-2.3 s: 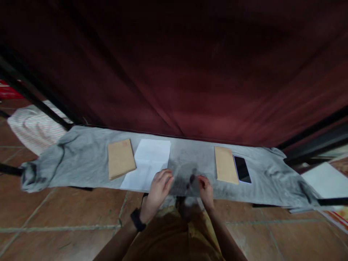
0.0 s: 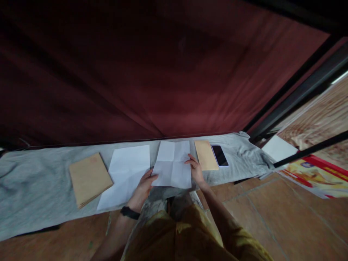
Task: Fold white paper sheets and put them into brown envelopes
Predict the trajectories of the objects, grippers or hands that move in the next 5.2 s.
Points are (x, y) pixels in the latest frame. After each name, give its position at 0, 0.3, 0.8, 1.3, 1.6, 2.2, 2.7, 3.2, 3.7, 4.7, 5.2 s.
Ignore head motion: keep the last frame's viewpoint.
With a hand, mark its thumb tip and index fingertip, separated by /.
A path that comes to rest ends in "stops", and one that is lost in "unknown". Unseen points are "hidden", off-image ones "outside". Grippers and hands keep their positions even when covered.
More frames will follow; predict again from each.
left hand: (159, 175)/(157, 170) (161, 180)/(159, 176) (162, 184)/(158, 178) (174, 174)/(172, 165) (172, 174)/(171, 165) (172, 173)/(168, 163) (173, 173)/(168, 163) (173, 173)/(167, 163) (173, 173)/(167, 163) (178, 174)/(176, 163) (172, 165)/(167, 157)
right hand: (189, 165)/(185, 164) (192, 166)/(189, 162) (176, 180)/(175, 171) (178, 179)/(175, 171) (174, 171)/(172, 163) (183, 168)/(185, 159) (186, 189)/(189, 177) (186, 183)/(188, 173) (182, 185)/(187, 173) stops

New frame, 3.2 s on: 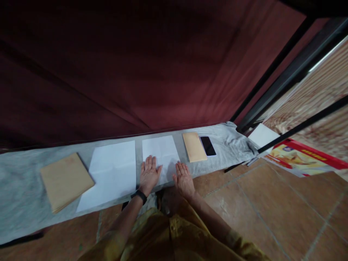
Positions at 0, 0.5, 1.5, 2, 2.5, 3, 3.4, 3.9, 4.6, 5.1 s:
white paper sheet: (162, 159) (161, 159) (161, 160) (161, 160) (161, 159) (161, 159) (163, 170) (163, 167) (163, 161) (163, 160)
left hand: (160, 167)/(154, 158) (160, 167)/(154, 158) (165, 168)/(163, 157) (159, 160)/(154, 152) (161, 187)/(163, 175) (160, 182)/(167, 174) (162, 195)/(170, 191) (146, 183)/(146, 189) (147, 162)/(145, 164) (147, 160)/(145, 162)
right hand: (173, 176)/(176, 166) (170, 178)/(175, 167) (171, 179)/(174, 167) (171, 179)/(174, 167) (173, 181)/(175, 169) (176, 181)/(174, 171) (183, 182)/(177, 180) (180, 173)/(177, 173) (178, 159)/(180, 161) (178, 157)/(180, 159)

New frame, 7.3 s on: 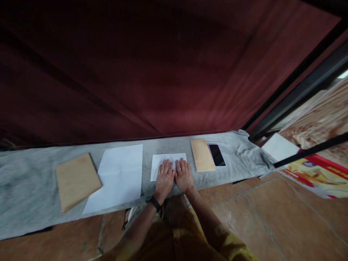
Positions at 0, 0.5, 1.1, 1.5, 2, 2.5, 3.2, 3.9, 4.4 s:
left hand: (172, 173)/(171, 164) (167, 174)/(163, 164) (165, 175)/(160, 165) (166, 175)/(160, 165) (166, 175)/(160, 165) (164, 175)/(161, 166) (161, 191)/(168, 181) (162, 178)/(162, 179) (161, 167)/(161, 170)
right hand: (175, 172)/(177, 162) (175, 171)/(177, 161) (180, 176)/(187, 166) (185, 182)/(190, 172) (177, 156)/(176, 152) (181, 158)/(182, 158) (186, 181)/(184, 177) (185, 176)/(182, 177) (184, 165)/(183, 167)

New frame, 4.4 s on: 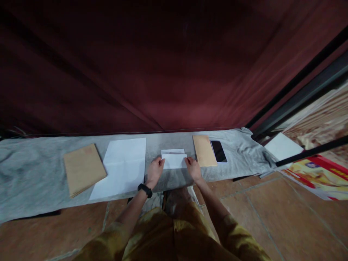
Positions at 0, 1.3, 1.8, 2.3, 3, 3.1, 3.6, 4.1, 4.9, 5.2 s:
left hand: (164, 160)/(163, 163) (163, 154)/(160, 157) (163, 155)/(160, 155) (163, 155)/(159, 154) (175, 172)/(174, 162) (175, 173)/(175, 163) (171, 171)/(170, 163) (178, 167)/(180, 161) (171, 165)/(169, 164) (166, 166)/(164, 165)
right hand: (185, 159)/(185, 162) (185, 158)/(185, 158) (184, 158)/(185, 158) (184, 157)/(185, 158) (185, 159)/(185, 156) (181, 161)/(180, 156) (179, 171)/(182, 161) (183, 170)/(182, 161) (187, 167)/(185, 164) (185, 165)/(184, 166)

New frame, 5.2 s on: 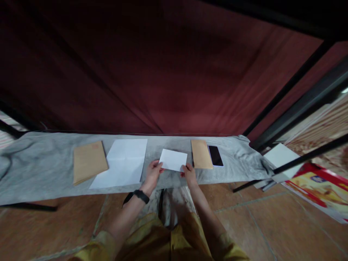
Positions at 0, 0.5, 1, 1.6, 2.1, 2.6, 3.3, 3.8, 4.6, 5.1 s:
left hand: (163, 164)/(161, 163) (163, 166)/(162, 167) (161, 169)/(161, 169) (173, 169)/(172, 160) (171, 171)/(167, 160) (170, 170)/(168, 160) (172, 172)/(167, 160) (171, 172)/(167, 160) (172, 159)/(172, 153) (168, 153)/(168, 154)
right hand: (181, 165)/(181, 167) (175, 170)/(172, 163) (174, 171)/(174, 163) (176, 171)/(177, 163) (178, 173)/(183, 165) (174, 166)/(176, 158) (179, 176)/(184, 167) (183, 171)/(184, 169) (182, 162)/(179, 162) (181, 160)/(180, 164)

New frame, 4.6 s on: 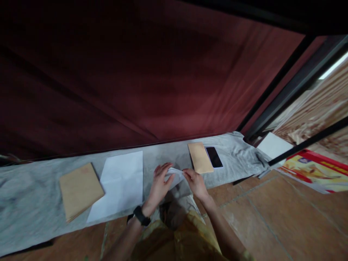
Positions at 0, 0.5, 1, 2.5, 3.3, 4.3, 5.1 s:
white paper sheet: (175, 175) (172, 179) (174, 187) (175, 172) (186, 171) (173, 175) (173, 176)
left hand: (173, 175)/(172, 167) (169, 170)/(168, 168) (172, 172)/(170, 174) (170, 172)/(171, 168) (167, 175)/(169, 175) (164, 181)/(162, 183) (166, 183)/(163, 185)
right hand: (184, 174)/(181, 174) (183, 173)/(181, 176) (181, 177)/(180, 180) (185, 183)/(184, 185) (189, 178)/(188, 178) (184, 182)/(183, 184) (171, 195)/(171, 182)

